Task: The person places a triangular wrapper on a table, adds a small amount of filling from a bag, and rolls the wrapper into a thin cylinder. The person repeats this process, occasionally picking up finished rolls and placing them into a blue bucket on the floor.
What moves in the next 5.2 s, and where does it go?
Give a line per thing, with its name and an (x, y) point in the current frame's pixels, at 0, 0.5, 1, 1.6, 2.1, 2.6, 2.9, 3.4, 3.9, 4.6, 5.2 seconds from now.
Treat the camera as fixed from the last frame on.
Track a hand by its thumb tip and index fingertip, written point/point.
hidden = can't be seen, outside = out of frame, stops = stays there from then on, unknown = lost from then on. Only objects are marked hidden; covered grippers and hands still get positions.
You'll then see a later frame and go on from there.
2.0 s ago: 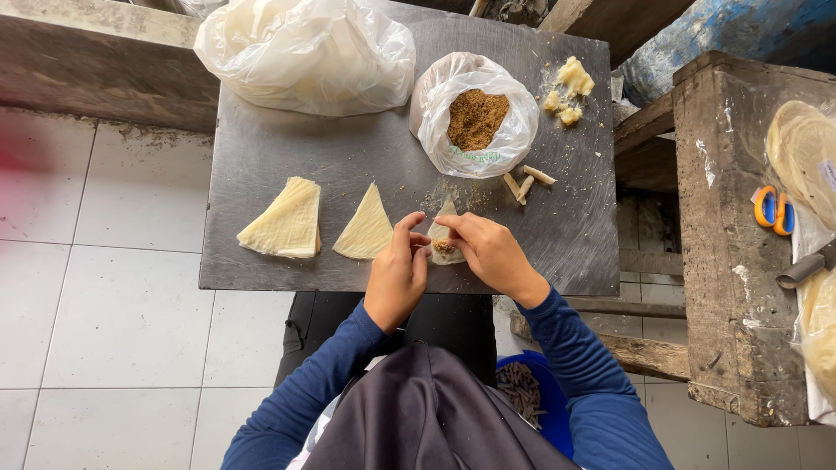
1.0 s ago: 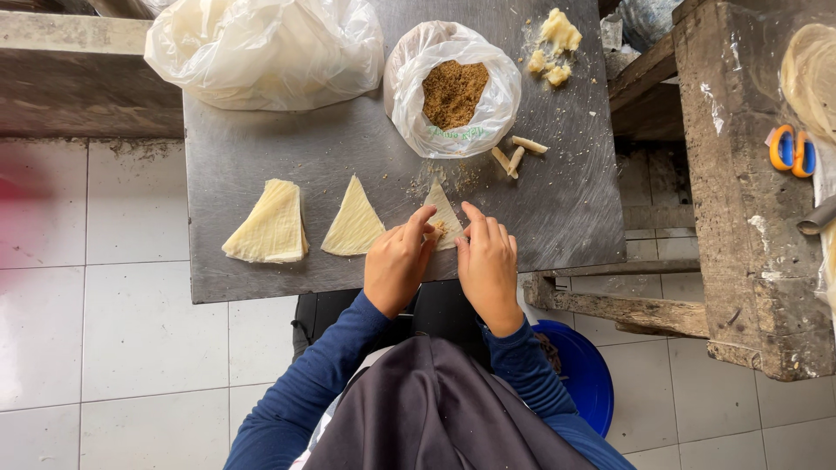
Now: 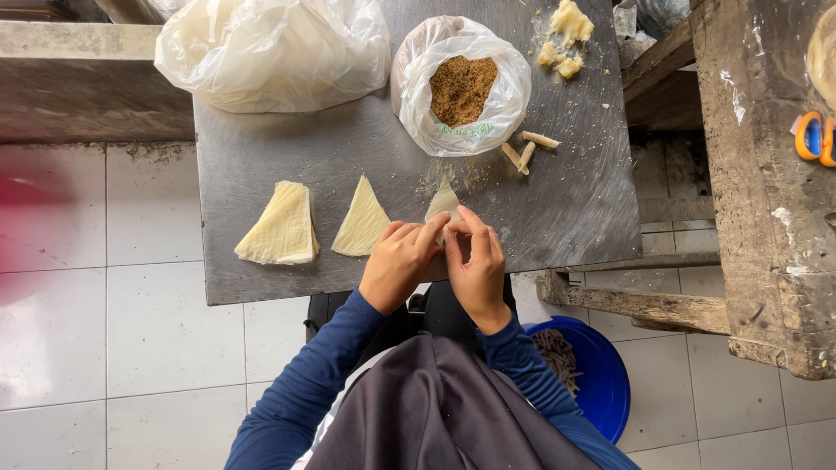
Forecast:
thin triangular pastry wrapper: (443, 209) (443, 209) (444, 203) (444, 199) (446, 205) (445, 203) (443, 200) (443, 199) (442, 210) (444, 225) (430, 220)
left hand: (443, 248)/(446, 214) (427, 232)/(437, 200) (433, 221)/(436, 192) (437, 214)/(426, 167) (445, 219)/(444, 184) (439, 222)/(438, 185) (437, 212)/(429, 176) (432, 215)/(437, 180) (437, 223)/(439, 191) (435, 237)/(437, 210) (389, 221)/(367, 188)
right hand: (449, 234)/(462, 207) (442, 249)/(458, 194) (444, 239)/(455, 183) (438, 214)/(450, 166) (450, 219)/(467, 171) (448, 219)/(470, 163) (448, 208)/(471, 154) (447, 214)/(459, 173) (446, 218)/(459, 176) (450, 230)/(469, 194) (432, 184)/(459, 153)

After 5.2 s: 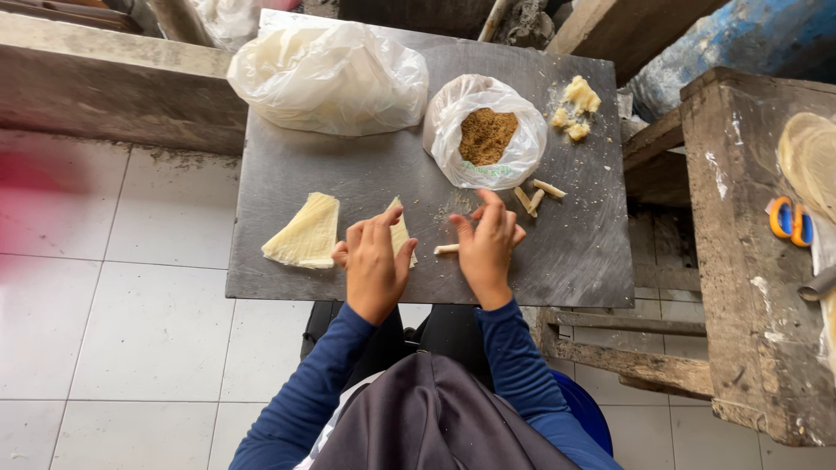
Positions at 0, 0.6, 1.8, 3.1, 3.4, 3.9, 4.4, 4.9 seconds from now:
thin triangular pastry wrapper: (448, 248) (447, 241) (547, 210) stops
thin triangular pastry wrapper: (398, 232) (393, 235) (387, 231) (460, 240) (458, 238) (453, 239) (448, 234) (449, 231)
left hand: (412, 243)/(397, 211) (396, 260)/(388, 232) (395, 255)/(393, 231) (452, 273)/(463, 254) (452, 275)/(463, 253) (448, 277)/(459, 254) stops
right hand: (452, 216)/(481, 191) (454, 231)/(456, 208) (535, 207)/(571, 185) (491, 233)/(459, 215) (479, 222)/(463, 207) (596, 146)/(575, 113) (570, 105)/(561, 104) (509, 218)/(479, 210)

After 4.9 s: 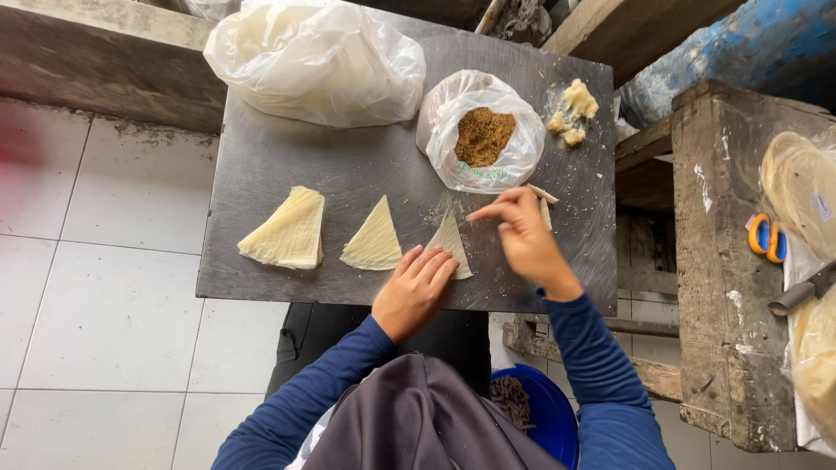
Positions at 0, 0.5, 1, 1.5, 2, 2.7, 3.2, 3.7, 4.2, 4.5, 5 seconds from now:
thin triangular pastry wrapper: (448, 244) (448, 246) (450, 248) (450, 249) (446, 255) (442, 260) (445, 259) (454, 255) (454, 250) stops
left hand: (437, 283)/(452, 259) (438, 286)/(451, 262) (439, 287)/(452, 263) (438, 286)/(453, 263) (423, 282)/(424, 258) (428, 274)/(425, 243) (429, 270)/(433, 243) (443, 273)/(445, 243) (444, 268)/(451, 245) (440, 266)/(445, 247) (439, 283)/(444, 252)
right hand: (507, 230)/(477, 220) (479, 237)/(460, 219) (473, 229)/(457, 209) (480, 160)/(498, 113) (469, 144)/(471, 105) (448, 260)/(440, 221) (450, 260)/(440, 233) (468, 278)/(477, 243) (467, 277)/(469, 245) (452, 271)/(470, 238) (450, 279)/(466, 237)

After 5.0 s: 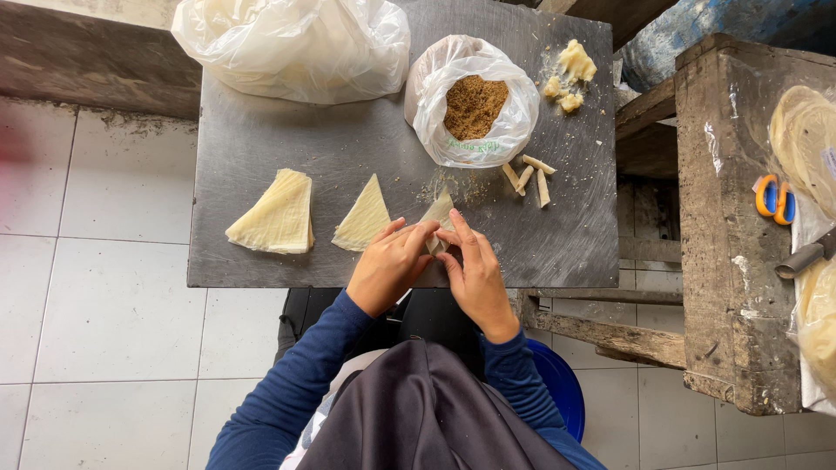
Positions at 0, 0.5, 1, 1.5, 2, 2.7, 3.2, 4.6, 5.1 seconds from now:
thin triangular pastry wrapper: (440, 219) (444, 219) (441, 211) (440, 209) (442, 211) (439, 214) (437, 220) (432, 221) (538, 172)
left hand: (429, 259)/(432, 227) (439, 245)/(439, 213) (431, 223)/(430, 192) (431, 227)/(433, 208) (420, 233)/(438, 212) (427, 222)/(432, 203) (428, 236)/(435, 214) (383, 212)/(371, 180) (364, 256)/(348, 219)
right hand: (441, 254)/(454, 210) (445, 234)/(451, 193) (440, 227)/(450, 181) (440, 227)/(457, 189) (441, 232)/(456, 194) (443, 226)/(453, 191) (440, 232)/(448, 195) (440, 217)/(453, 186) (539, 170)/(553, 153)

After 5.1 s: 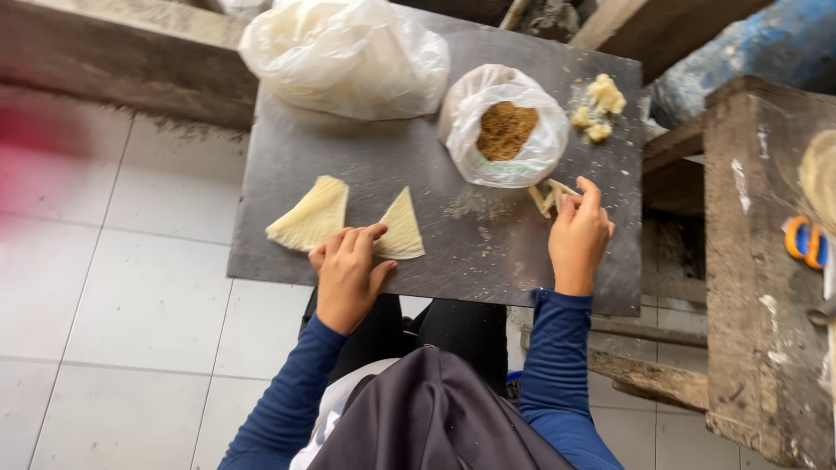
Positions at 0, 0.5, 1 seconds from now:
thin triangular pastry wrapper: (566, 193) (546, 207) (546, 207)
thin triangular pastry wrapper: (398, 228) (384, 226) (447, 200)
left hand: (393, 263)/(381, 228) (353, 254)/(358, 229) (398, 259)/(400, 232)
right hand: (566, 192)/(580, 176) (380, 255)/(369, 228) (477, 195)/(488, 173)

